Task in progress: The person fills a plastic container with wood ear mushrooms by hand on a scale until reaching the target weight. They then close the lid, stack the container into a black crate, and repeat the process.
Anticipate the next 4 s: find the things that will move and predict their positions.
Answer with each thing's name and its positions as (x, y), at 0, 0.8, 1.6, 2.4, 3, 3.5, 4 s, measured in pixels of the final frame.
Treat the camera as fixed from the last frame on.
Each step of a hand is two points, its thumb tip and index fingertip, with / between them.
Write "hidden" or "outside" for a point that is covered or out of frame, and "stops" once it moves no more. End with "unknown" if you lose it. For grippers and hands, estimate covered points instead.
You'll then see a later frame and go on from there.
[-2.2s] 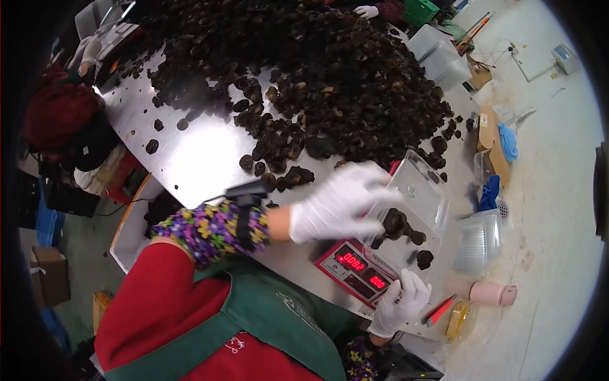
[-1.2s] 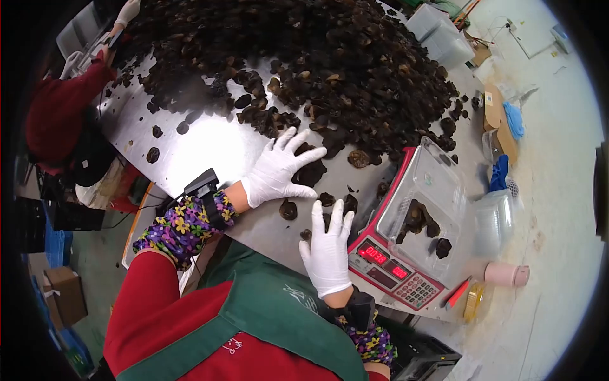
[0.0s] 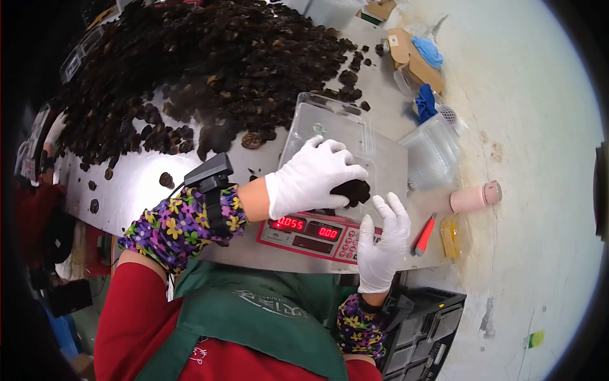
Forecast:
small handful of wood ear mushrooms: hidden (204, 215) (223, 190) (286, 156) hidden hidden hidden
left hand: (341, 198)/(362, 176) (219, 240)/(219, 235) (226, 196)/(224, 179) (287, 165)/(296, 147) (240, 242)/(246, 228) (226, 147)/(219, 122) (228, 133)/(229, 122)
right hand: (366, 220)/(378, 197) (368, 228)/(371, 215) (371, 232)/(372, 218) (355, 226)/(360, 212) (371, 231)/(374, 218) (376, 229)/(378, 216) (379, 226)/(380, 213)

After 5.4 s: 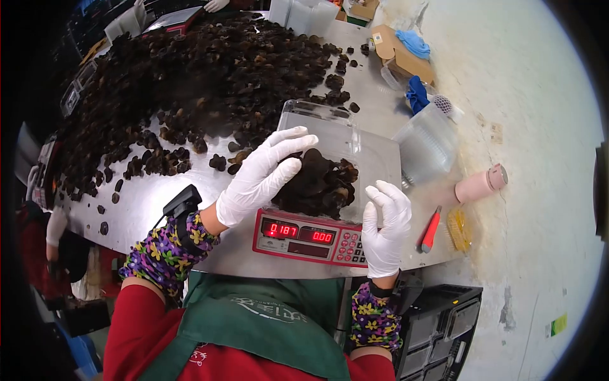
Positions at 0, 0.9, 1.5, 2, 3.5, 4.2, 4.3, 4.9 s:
wood ear mushroom piece: hidden (310, 181) (229, 205) (217, 236) (219, 246) (260, 170) hidden hidden
left hand: (298, 162)/(312, 142) (315, 188)/(317, 173) (226, 185)/(239, 185) (223, 234)/(217, 220) (225, 243)/(223, 234) (275, 173)/(282, 141) (292, 174)/(309, 144) (242, 150)/(238, 147)
right hand: (370, 205)/(371, 190) (350, 226)/(353, 211) (262, 233)/(259, 224) (227, 241)/(228, 241) (231, 253)/(236, 253) (249, 268)/(251, 262) (264, 268)/(265, 263) (364, 262)/(367, 263)

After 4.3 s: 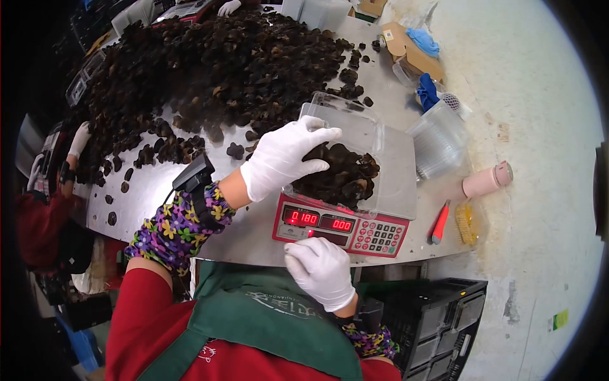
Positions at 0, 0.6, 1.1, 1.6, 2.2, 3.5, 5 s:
clear plastic clamshell container: (342, 154) (342, 154) (342, 154) (337, 156) (335, 175) (439, 272) hidden
left hand: (318, 162)/(337, 133) (268, 137)/(263, 134) (235, 168)/(233, 150) (288, 183)/(289, 169) (286, 185)/(289, 179) (356, 288)/(367, 277) (246, 178)/(246, 149)
right hand: (288, 256)/(290, 250) (385, 248)/(388, 250) (409, 240)/(407, 244) (415, 143)/(403, 137) (371, 217)/(373, 209) (457, 303)/(463, 292) (469, 143)/(471, 145)

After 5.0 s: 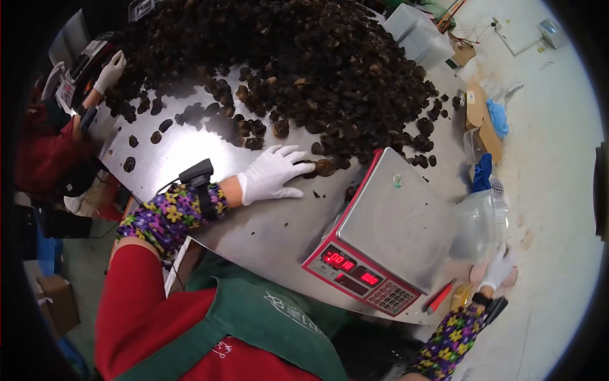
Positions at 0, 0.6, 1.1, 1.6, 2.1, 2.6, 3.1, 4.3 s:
clear plastic clamshell container: (479, 229) (409, 229) (400, 221) stops
small handful of wood ear mushrooms: (306, 169) (372, 229) (388, 240) stops
brown wood ear mushroom piece: (325, 168) (325, 168) (333, 166) (323, 192) hidden hidden hidden hidden
left hand: (298, 194)/(311, 164) (372, 234)/(381, 221) (332, 167)/(328, 160) (328, 208)/(335, 176) (256, 244)/(255, 234) (143, 198)/(141, 190) (255, 163)/(249, 155) (320, 124)/(316, 110)
right hand: (500, 245)/(500, 246) (377, 273)/(380, 267) (381, 280)/(393, 270) (406, 290)/(412, 280) (403, 294)/(407, 285) (273, 291)/(268, 274) (261, 256)/(257, 245) (261, 254)/(258, 244)

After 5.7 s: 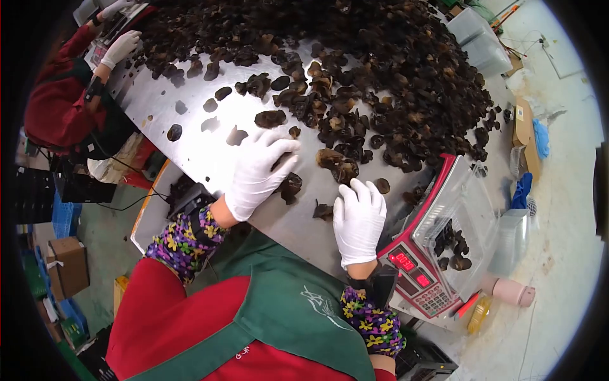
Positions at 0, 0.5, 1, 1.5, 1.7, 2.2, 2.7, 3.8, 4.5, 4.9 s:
wood ear mushroom piece: hidden hidden (325, 160) (329, 162) (320, 158) (176, 173) hidden hidden hidden hidden
handful of wood ear mushrooms: (288, 184) (278, 176) stops
left hand: (293, 158)/(297, 147) (308, 145)/(307, 146) (178, 166)/(172, 154) (323, 163)/(327, 152) (314, 149)/(314, 150) (170, 163)/(174, 165) (293, 218)/(298, 206) (193, 154)/(189, 136) (268, 144)/(263, 123) (289, 164)/(293, 139)
right hand: (338, 201)/(344, 185) (339, 219)/(345, 204) (343, 181)/(345, 166) (349, 221)/(348, 212) (345, 225)/(348, 214) (339, 223)/(342, 210) (330, 235)/(331, 220) (361, 233)/(370, 205) (342, 199)/(355, 174) (319, 222)/(333, 204)

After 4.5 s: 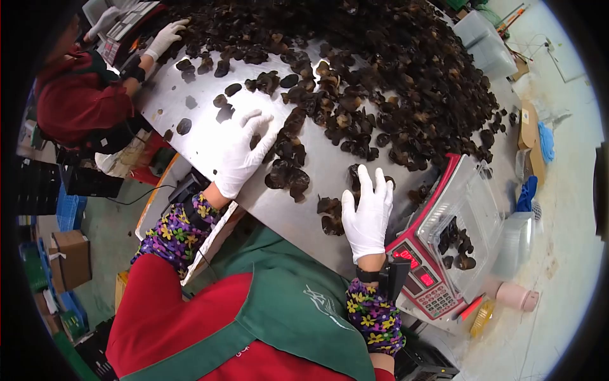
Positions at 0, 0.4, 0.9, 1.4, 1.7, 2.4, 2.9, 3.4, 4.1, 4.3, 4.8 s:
small clump of wood ear mushrooms: (331, 214) (335, 205) (323, 210) (333, 210) (340, 217) (470, 260) hidden hidden hidden hidden hidden
handful of wood ear mushrooms: (287, 162) (289, 163) (287, 173) (296, 193) (287, 193) (347, 203) (508, 296) hidden hidden hidden hidden
left hand: (276, 138)/(272, 118) (296, 159)/(300, 135) (302, 166)/(307, 125) (304, 219)/(307, 185) (290, 202)/(283, 162) (331, 202)/(335, 187) (477, 259)/(487, 250) (449, 208)/(469, 175) (333, 134)/(331, 140) (316, 148)/(314, 149) (340, 167)/(350, 159)
right hand: (347, 195)/(361, 170) (325, 217)/(339, 199) (312, 222)/(329, 190) (317, 222)/(326, 203) (332, 222)/(339, 208) (460, 268)/(486, 251) (468, 303)/(480, 296) (467, 308)/(476, 300) (467, 304)/(473, 293) (464, 302)/(471, 293) (464, 306)/(472, 298)

